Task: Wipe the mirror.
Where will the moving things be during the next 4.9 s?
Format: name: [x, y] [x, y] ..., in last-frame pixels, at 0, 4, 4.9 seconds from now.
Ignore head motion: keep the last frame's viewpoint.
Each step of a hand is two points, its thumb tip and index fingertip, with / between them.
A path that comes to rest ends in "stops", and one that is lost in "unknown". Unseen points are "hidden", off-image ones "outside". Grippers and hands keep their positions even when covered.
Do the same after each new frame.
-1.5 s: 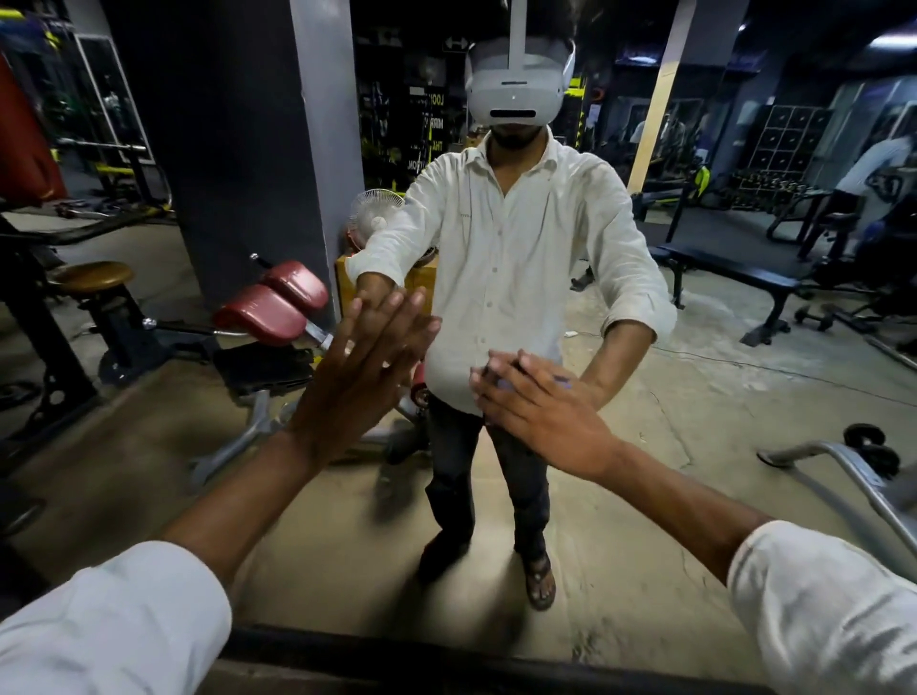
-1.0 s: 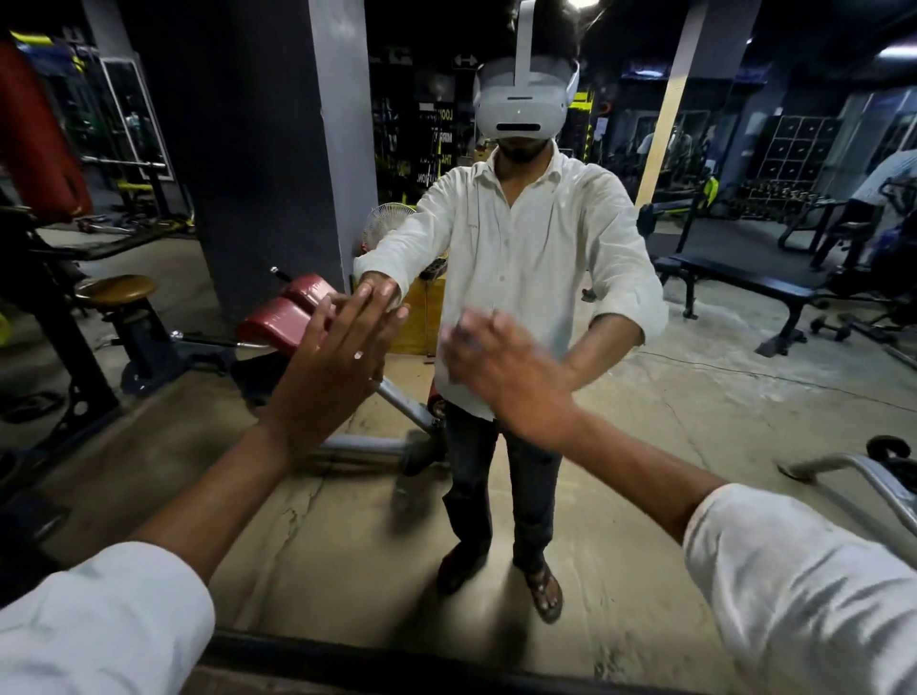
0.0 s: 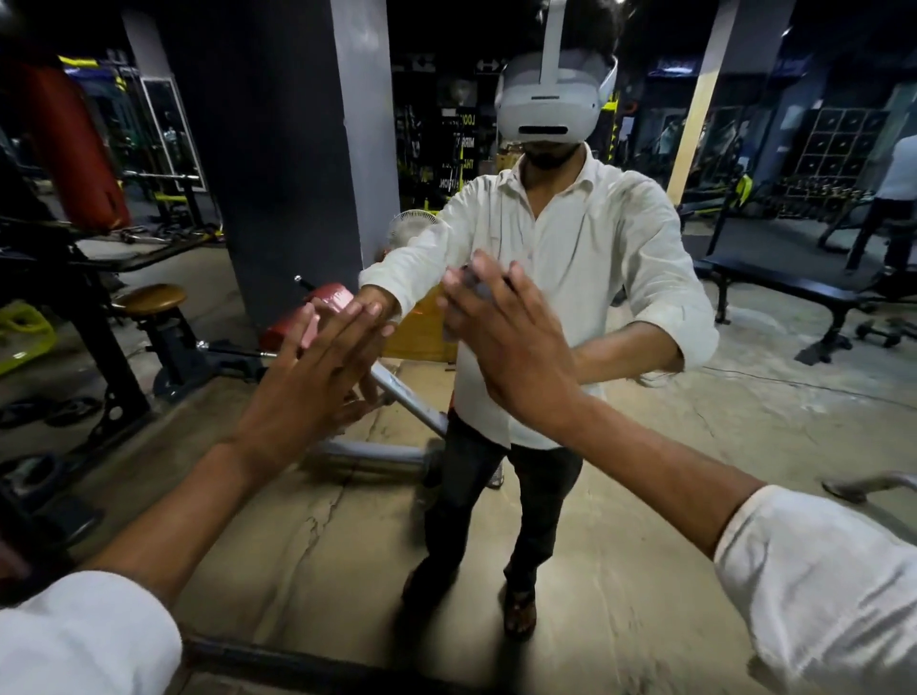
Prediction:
small grey-blue cloth: [480, 291] [173, 410] [142, 408]
left hand: [376, 393]/[380, 319] [147, 394]/[116, 320] [86, 434]/[65, 364]
right hand: [470, 327]/[449, 283] [170, 441]/[145, 418] [180, 442]/[148, 421]

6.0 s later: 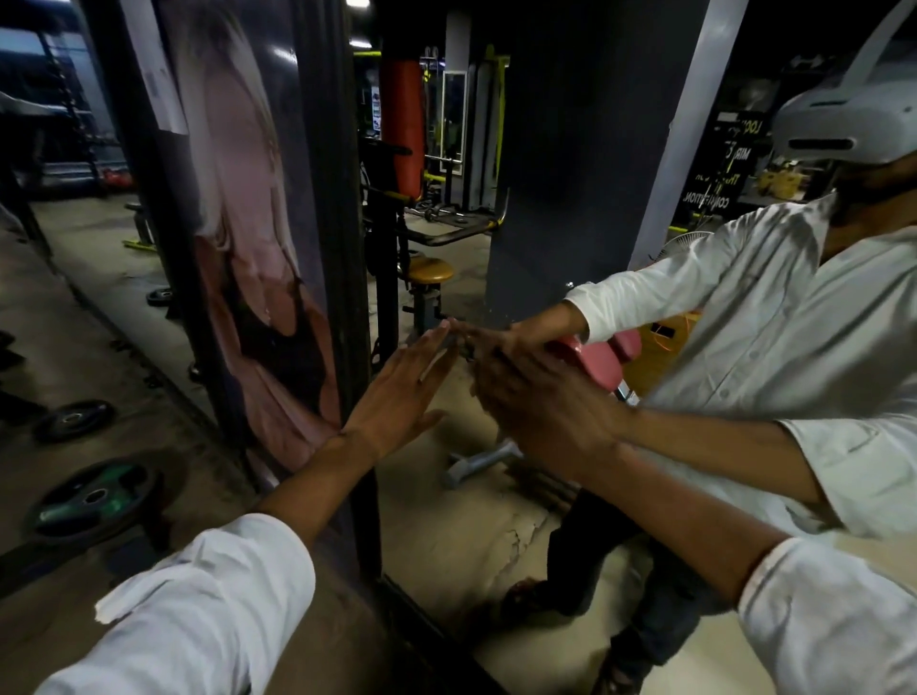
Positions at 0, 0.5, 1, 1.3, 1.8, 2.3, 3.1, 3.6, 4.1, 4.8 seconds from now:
small grey-blue cloth: hidden [483, 356] [484, 399] [553, 444] [581, 461] [516, 392] [405, 348] [379, 248] [383, 344] [381, 357]
left hand: [443, 415]/[454, 340] [402, 392]/[425, 331] [415, 394]/[435, 340] [508, 409]/[544, 369] [516, 415]/[554, 372] [444, 371]/[470, 329] [376, 327]/[386, 289] [353, 342]/[350, 288] [352, 341]/[356, 299] [357, 355]/[372, 324]
right hand: [505, 391]/[495, 361] [480, 394]/[461, 363] [475, 435]/[455, 395] [544, 481]/[528, 441] [601, 483]/[610, 418] [504, 423]/[493, 384] [397, 380]/[382, 347] [373, 264]/[387, 233] [365, 363]/[383, 335] [377, 361]/[406, 348]

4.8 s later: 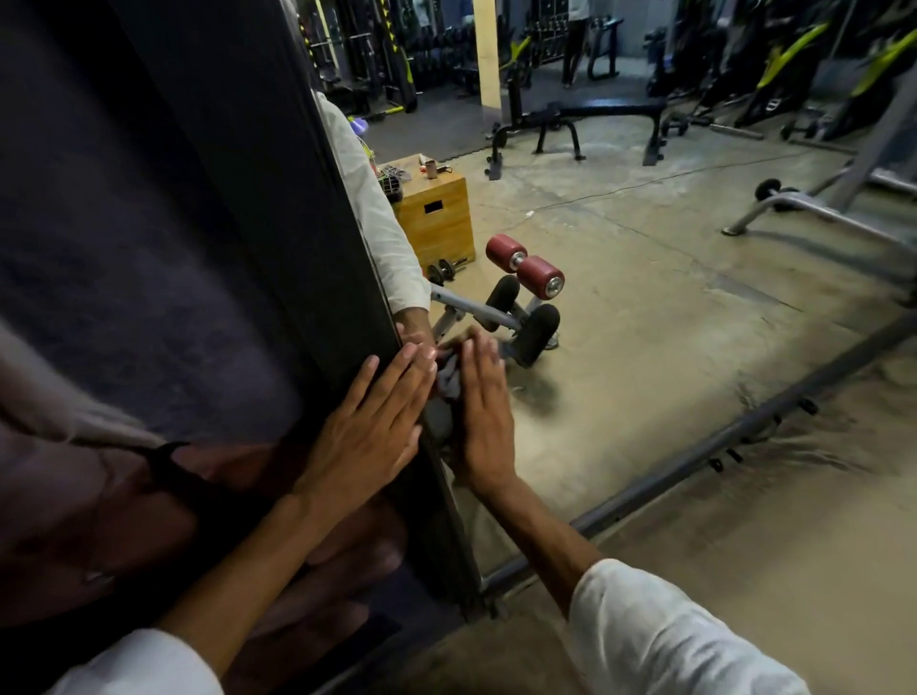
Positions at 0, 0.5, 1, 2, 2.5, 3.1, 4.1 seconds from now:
small grey-blue cloth: [450, 381] [488, 309] [473, 342] [473, 366] [481, 374] [485, 398] [469, 507]
left hand: [415, 415]/[426, 355] [425, 416]/[431, 365] [413, 410]/[424, 359] [429, 410]/[427, 365] [435, 409]/[427, 376] [443, 449]/[436, 427] [441, 520]/[429, 504]
right hand: [447, 392]/[473, 342] [493, 327]/[519, 281] [490, 357]/[479, 303] [472, 387]/[449, 364] [481, 400]/[462, 373] [493, 402]/[479, 385] [482, 510]/[458, 516]

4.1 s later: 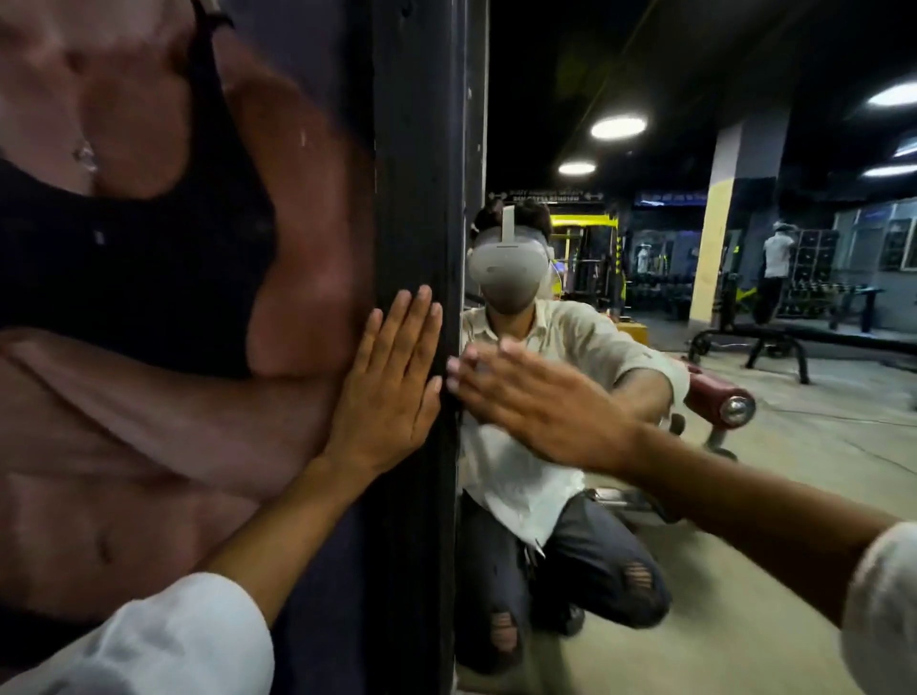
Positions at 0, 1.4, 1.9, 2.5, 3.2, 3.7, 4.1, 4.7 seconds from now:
small grey-blue cloth: [484, 370] [572, 79] [578, 117] [743, 31] [544, 396] [534, 464] [569, 411] [658, 297]
left hand: [434, 368]/[428, 303] [480, 218]/[484, 120] [537, 190]/[533, 87] [542, 191]/[526, 95] [494, 304]/[515, 241] [517, 374]/[542, 309] [520, 380]/[546, 315] [569, 314]/[581, 240]
right hand: [503, 402]/[459, 364] [594, 88]/[588, 15] [563, 185]/[549, 103] [757, 42]/outside [553, 430]/[516, 395] [556, 490]/[512, 462] [583, 434]/[550, 388] [668, 326]/[644, 265]

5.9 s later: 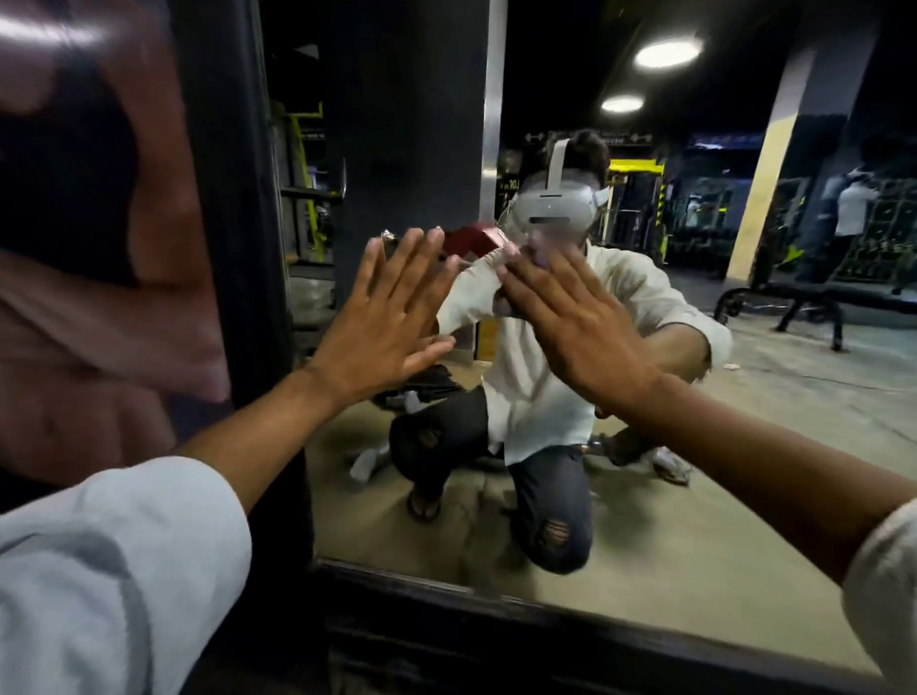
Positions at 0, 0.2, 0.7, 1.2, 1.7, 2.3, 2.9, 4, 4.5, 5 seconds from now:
small grey-blue cloth: [519, 289] [502, 414] [551, 311] [638, 51] outside [595, 395] [792, 91] [728, 307] [755, 387] [841, 253]
left hand: [454, 336]/[444, 251] [465, 362]/[446, 255] [526, 233]/[525, 144] [534, 224]/[531, 133] [530, 225]/[528, 136] [553, 361]/[543, 277] [665, 181]/[670, 83] [661, 308]/[681, 234] [659, 376]/[701, 322] [780, 247]/[816, 155]
right hand: [543, 315]/[511, 259] [504, 440]/[468, 410] [583, 325]/[540, 281] [645, 112]/[641, 20] [797, 3]/outside [607, 417]/[583, 373] [810, 110]/[806, 27] [739, 331]/[744, 271] [774, 411]/[780, 353] [853, 280]/[841, 214]

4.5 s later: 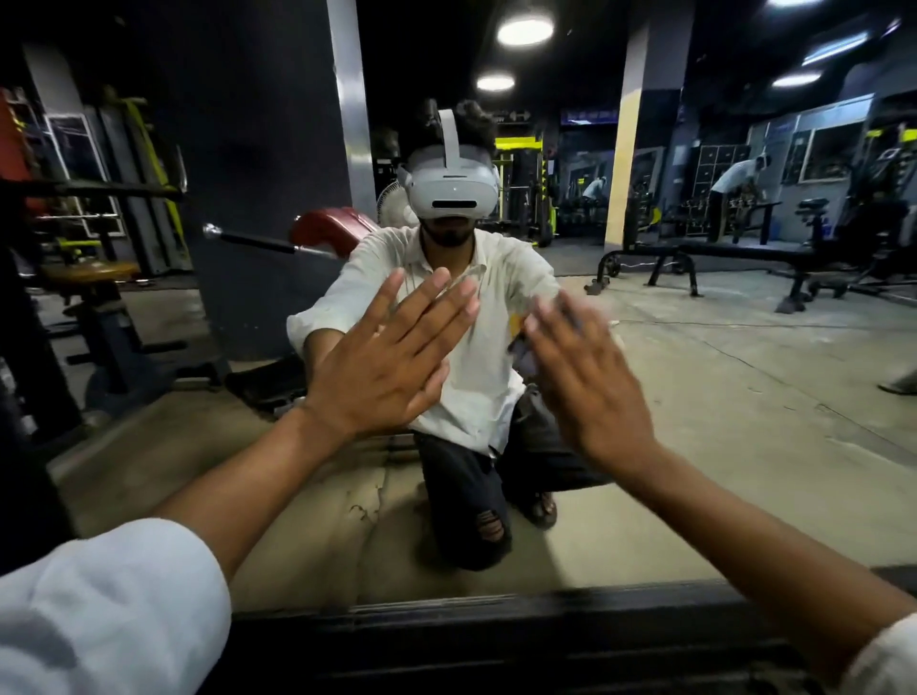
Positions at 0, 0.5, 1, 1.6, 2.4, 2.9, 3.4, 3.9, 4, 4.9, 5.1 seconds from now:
small grey-blue cloth: [533, 347] [566, 203] [627, 2] [647, 276] [623, 397] [802, 66] [817, 75] [767, 330] [756, 369] [840, 196] outside
left hand: [442, 351]/[465, 288] [519, 201]/[526, 101] [567, 137]/[564, 19] [575, 287]/[606, 209] [573, 333]/[582, 254] [674, 178]/[691, 64] [693, 199]/[711, 91] [686, 310]/[700, 223] [692, 310]/[697, 224] [802, 177]/[816, 83] [796, 170]/[831, 67]
right hand: [556, 367]/[545, 311] [585, 229]/[552, 162] [649, 38]/outside [673, 293]/[641, 250] [641, 422]/[610, 386] [805, 93]/outside [816, 114]/[842, 22] [785, 343]/[767, 300] [768, 392]/[752, 346] [858, 218]/[850, 155] outside

